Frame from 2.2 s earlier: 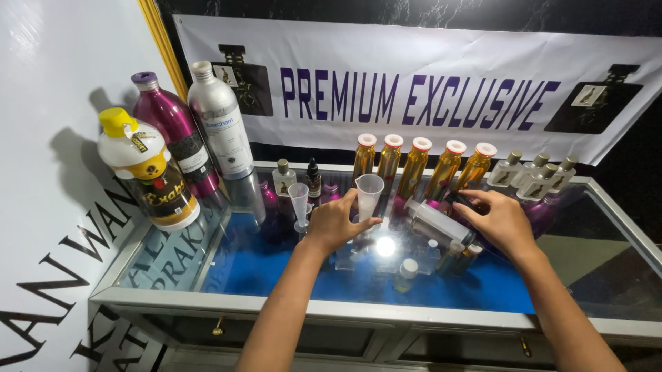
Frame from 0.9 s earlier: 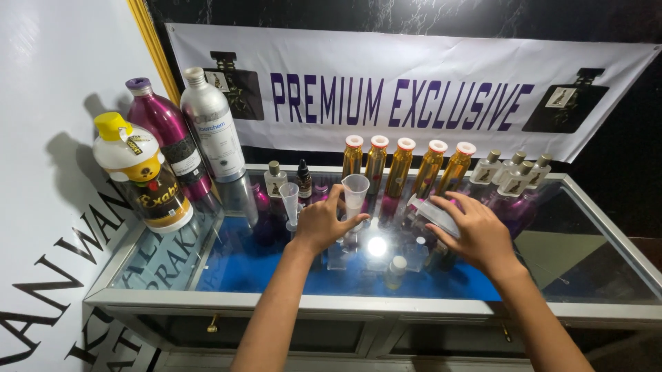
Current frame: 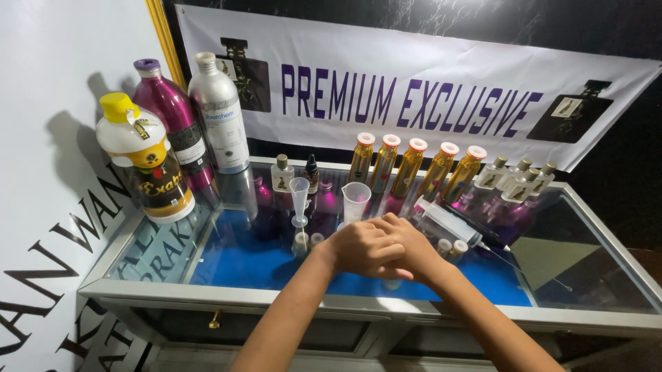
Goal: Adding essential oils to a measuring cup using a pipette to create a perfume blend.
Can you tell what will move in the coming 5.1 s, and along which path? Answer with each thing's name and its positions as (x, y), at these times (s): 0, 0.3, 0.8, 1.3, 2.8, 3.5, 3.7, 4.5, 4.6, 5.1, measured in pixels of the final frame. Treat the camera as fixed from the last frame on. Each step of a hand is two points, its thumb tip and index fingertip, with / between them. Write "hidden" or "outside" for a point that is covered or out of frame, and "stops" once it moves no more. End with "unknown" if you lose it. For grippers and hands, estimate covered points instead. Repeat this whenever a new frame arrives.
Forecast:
large clear measuring cup: (355, 204) (346, 203) (382, 179) stops
small amber oil bottle: (311, 179) (311, 179) (311, 179) (311, 179) (371, 206) (372, 204) (370, 206) stops
black-capped dropper pipette: (311, 164) (311, 164) (311, 164) (311, 164) (391, 198) (389, 193) stops
left hand: (409, 275)/(398, 252) (410, 274)/(395, 250) (401, 256)/(381, 244) (395, 240)/(373, 237) (376, 213)/(365, 196) (391, 210)/(382, 194) (385, 212)/(379, 196) (379, 213)/(372, 198) stops
right hand: (371, 260)/(370, 244) (370, 250)/(370, 234) (382, 231)/(380, 215) (338, 212)/(347, 191) (388, 199)/(393, 191) (387, 191)/(394, 189) (381, 192)/(388, 191) (390, 193)/(392, 180) (391, 191)/(393, 187) (391, 191)/(392, 173)

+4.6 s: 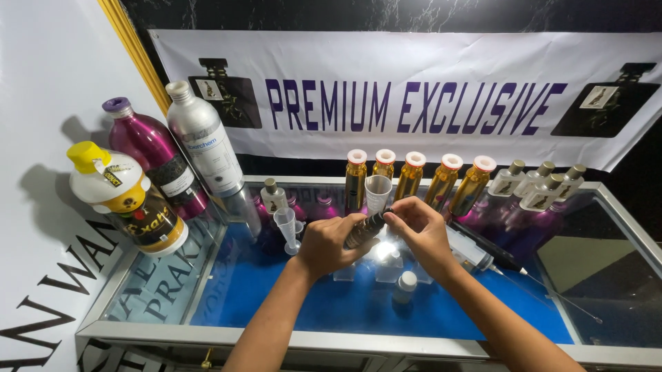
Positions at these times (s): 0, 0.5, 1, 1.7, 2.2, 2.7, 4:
black-capped dropper pipette: (378, 220) (378, 215) (380, 217) (384, 216) (399, 202) (416, 186) (416, 185)
right hand: (383, 216)/(386, 209) (382, 217)/(384, 194) (384, 213)/(383, 205) (387, 211)/(387, 207) (407, 199)/(406, 191) (431, 187)/(430, 177) (427, 188)/(430, 177)

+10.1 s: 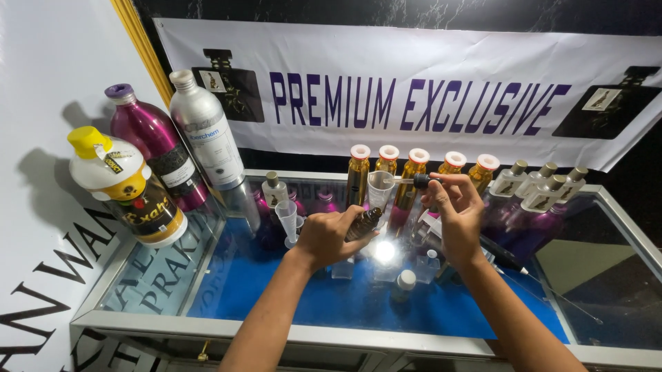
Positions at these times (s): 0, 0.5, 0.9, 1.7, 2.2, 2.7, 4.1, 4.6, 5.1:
black-capped dropper pipette: (420, 181) (421, 180) (422, 180) (420, 182) (424, 182) (416, 196) (378, 209) (380, 214) (382, 213)
right hand: (433, 183)/(435, 173) (434, 182)/(435, 172) (435, 181)/(435, 172) (433, 182)/(434, 174) (437, 181)/(436, 172) (427, 187)/(424, 182) (387, 221)/(386, 209) (389, 218)/(387, 204) (386, 220)/(386, 202)

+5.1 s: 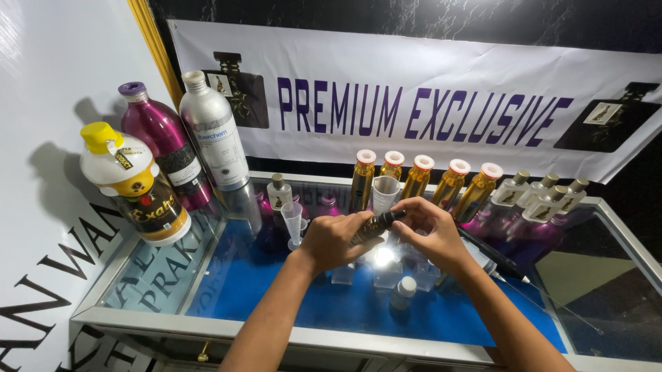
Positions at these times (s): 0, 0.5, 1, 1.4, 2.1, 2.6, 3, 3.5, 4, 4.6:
right hand: (392, 225)/(391, 207) (391, 227)/(392, 209) (394, 228)/(397, 214) (393, 229)/(390, 208) (391, 227)/(388, 207) (401, 210)/(392, 224) (394, 219)/(391, 206) (398, 219)/(389, 203) (392, 220)/(389, 213) (395, 226)/(392, 214)

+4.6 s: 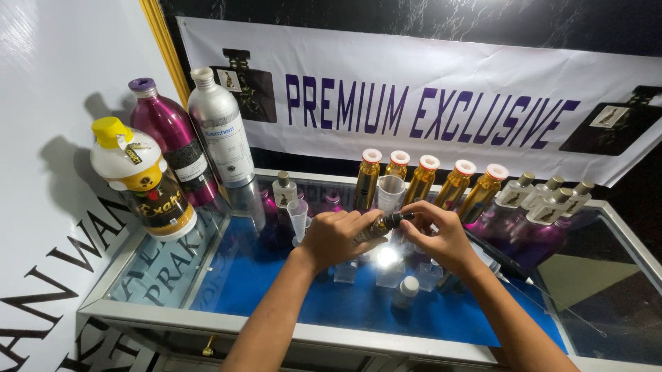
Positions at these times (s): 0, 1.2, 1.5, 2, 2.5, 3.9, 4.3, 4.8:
small amber oil bottle: (371, 229) (370, 229) (369, 228) (372, 232) (378, 237) (368, 242) (340, 216) (330, 202)
black-capped dropper pipette: (394, 220) (392, 219) (392, 217) (393, 222) (399, 228) (384, 234) (345, 203) (331, 189)
left hand: (382, 239)/(379, 214) (384, 236)/(382, 213) (381, 236)/(379, 211) (386, 240)/(384, 216) (394, 243)/(394, 222) (382, 257)/(381, 230) (391, 279)/(395, 250) (390, 271)/(394, 246)
right hand: (400, 226)/(397, 214) (397, 224)/(395, 213) (411, 212)/(399, 202) (400, 221)/(390, 209) (403, 223)/(405, 234) (360, 254)/(371, 228) (342, 218)/(346, 196) (324, 204)/(334, 181)

